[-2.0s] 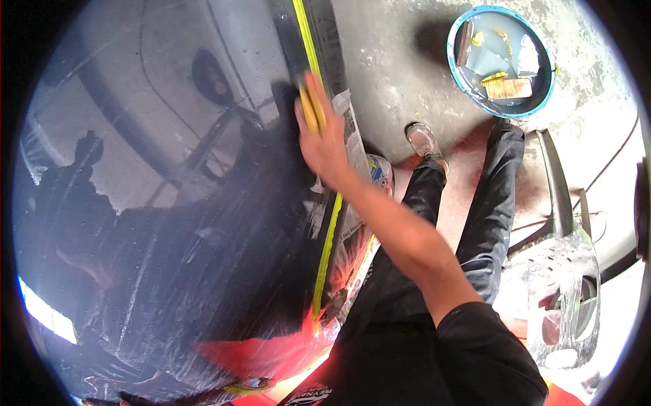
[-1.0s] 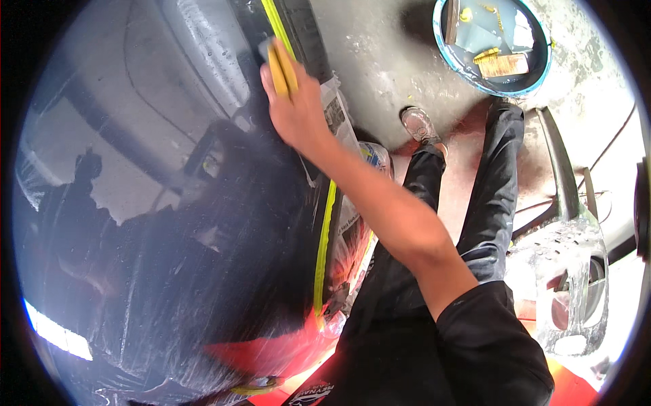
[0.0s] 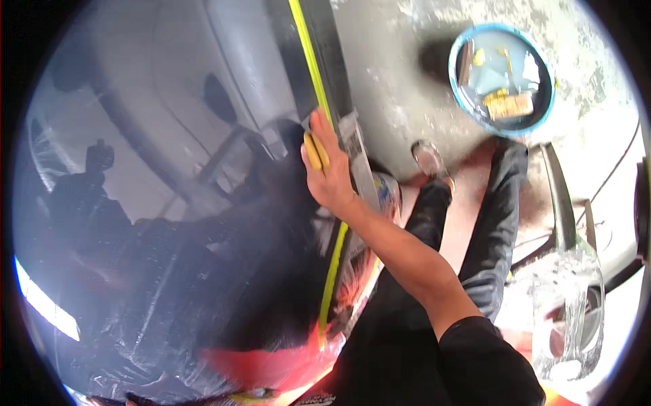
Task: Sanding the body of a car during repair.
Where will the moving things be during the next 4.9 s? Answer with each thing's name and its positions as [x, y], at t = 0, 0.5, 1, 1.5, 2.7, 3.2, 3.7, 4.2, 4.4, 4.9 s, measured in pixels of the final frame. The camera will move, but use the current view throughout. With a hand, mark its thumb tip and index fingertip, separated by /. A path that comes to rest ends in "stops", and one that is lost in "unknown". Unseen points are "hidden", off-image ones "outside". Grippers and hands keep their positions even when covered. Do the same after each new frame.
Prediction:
gray sandpaper with yellow backing: [315, 149] [287, 34] outside [261, 43] outside outside outside outside outside outside
right hand: [298, 141]/[306, 111] [279, 53]/[285, 24] [260, 3]/outside [249, 52]/[254, 22] outside outside outside outside outside outside

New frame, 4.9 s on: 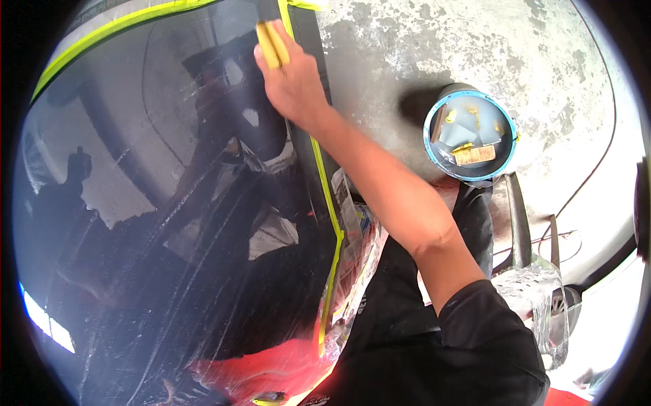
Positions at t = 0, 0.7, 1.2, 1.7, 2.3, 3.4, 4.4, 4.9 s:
gray sandpaper with yellow backing: [272, 44] [284, 55] [290, 7] [437, 122] [491, 180] [489, 177] [496, 181] [496, 179]
right hand: [256, 43]/[270, 25] [267, 53]/[277, 32] [267, 20]/[278, 16] [423, 129]/[424, 141] [485, 181]/[478, 189] [481, 177]/[475, 181] [486, 183]/[481, 180] [487, 181]/[484, 186]

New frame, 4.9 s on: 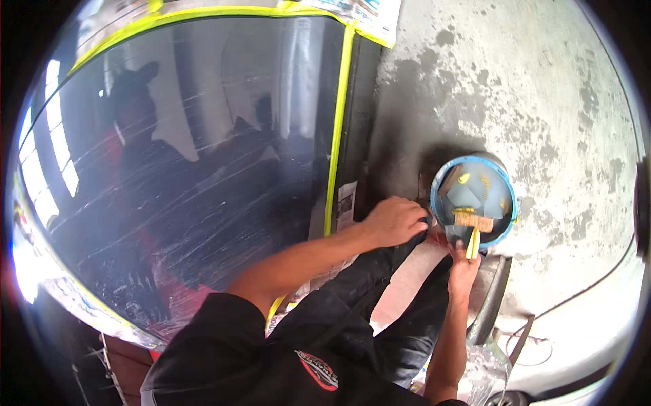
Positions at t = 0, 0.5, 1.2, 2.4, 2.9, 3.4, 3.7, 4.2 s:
gray sandpaper with yellow backing: [469, 241] [474, 183] [420, 168] [453, 241] [482, 293] [482, 339] [490, 330] [483, 289]
left hand: [421, 227]/[419, 215] [464, 188]/[461, 191] [350, 179]/[349, 167] [347, 80]/[340, 39] [311, 210]/[315, 179] [310, 246]/[309, 228] [326, 267]/[331, 256] [291, 265]/[288, 261]
right hand: [459, 240]/[455, 243] [472, 197]/[472, 198] [402, 170]/[406, 173] [445, 241]/[442, 247] [476, 297]/[474, 293] [472, 347]/[473, 349] [472, 340]/[474, 339] [467, 300]/[476, 300]

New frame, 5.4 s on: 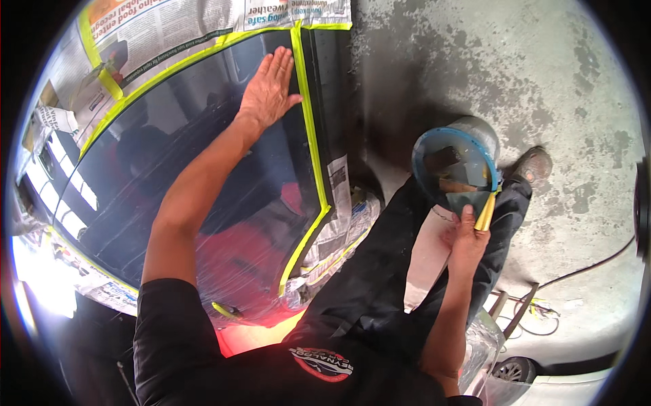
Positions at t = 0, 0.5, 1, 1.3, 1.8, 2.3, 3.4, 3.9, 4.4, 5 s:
gray sandpaper with yellow backing: [479, 208] [478, 203] [475, 200] [473, 198] [453, 210] [421, 209] [457, 227] [463, 228] [449, 224] [408, 201]
left hand: [300, 99]/[292, 61] [296, 76]/[290, 43] [294, 87]/[290, 54] [300, 82]/[291, 48] [305, 148]/[295, 122] [316, 152]/[311, 127] [301, 96]/[295, 57] [304, 84]/[297, 45] [300, 87]/[290, 48] [363, 197]/[369, 173]
right hand: [468, 209]/[461, 209] [470, 201]/[466, 198] [465, 200]/[462, 198] [463, 199]/[460, 198] [440, 211]/[446, 214] [407, 214]/[418, 214] [449, 226]/[445, 221] [454, 227]/[450, 221] [435, 226]/[436, 217] [400, 209]/[402, 203]

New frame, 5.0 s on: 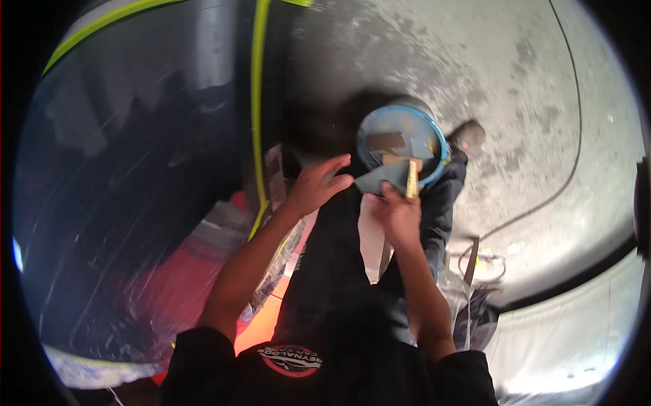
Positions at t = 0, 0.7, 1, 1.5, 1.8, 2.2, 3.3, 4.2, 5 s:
gray sandpaper with yellow backing: [395, 179] [340, 172] [356, 174] [373, 155] [403, 154] [404, 161] [419, 136] [346, 101] [260, 54]
light wooden sanding block: [400, 161] [400, 161] [399, 166] [396, 182] [402, 187] [407, 185] hidden [343, 138] [259, 56]
left hand: [348, 181]/[345, 157] [327, 169]/[328, 162] [349, 173]/[351, 165] [366, 156]/[369, 151] [397, 157]/[403, 157] [406, 163]/[410, 160] [413, 127]/[414, 139] unknown
right hand: [388, 187]/[387, 182] [403, 178]/[406, 162] [406, 174]/[406, 160] [402, 185]/[400, 169] [412, 191]/[406, 178] [418, 182]/[416, 167] [411, 143]/[418, 129] [340, 109]/[352, 89] [252, 72]/[267, 51]

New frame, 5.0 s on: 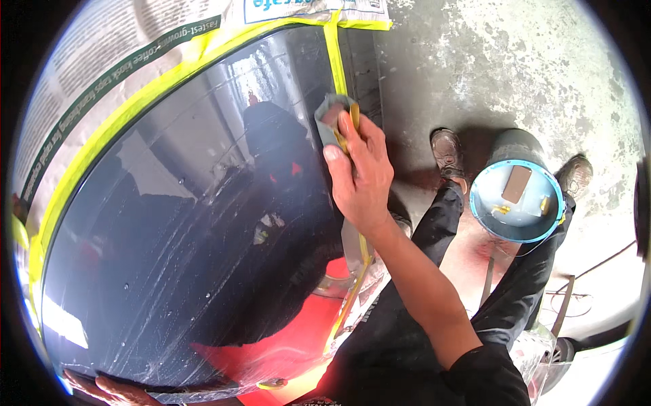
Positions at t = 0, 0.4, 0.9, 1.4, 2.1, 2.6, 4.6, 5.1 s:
gray sandpaper with yellow backing: [335, 122] [331, 95] [326, 62] [315, 62] [312, 39] [301, 47] [312, 42] [321, 93]
light wooden sanding block: [335, 117] [329, 91] [327, 58] [319, 56] hidden hidden hidden [321, 89]
right hand: [330, 150]/[343, 117] [327, 123]/[337, 89] [322, 96]/[332, 61] [316, 88]/[327, 54] [308, 57]/[323, 32] [304, 60]/[320, 30] [306, 74]/[321, 43] [320, 107]/[332, 74]

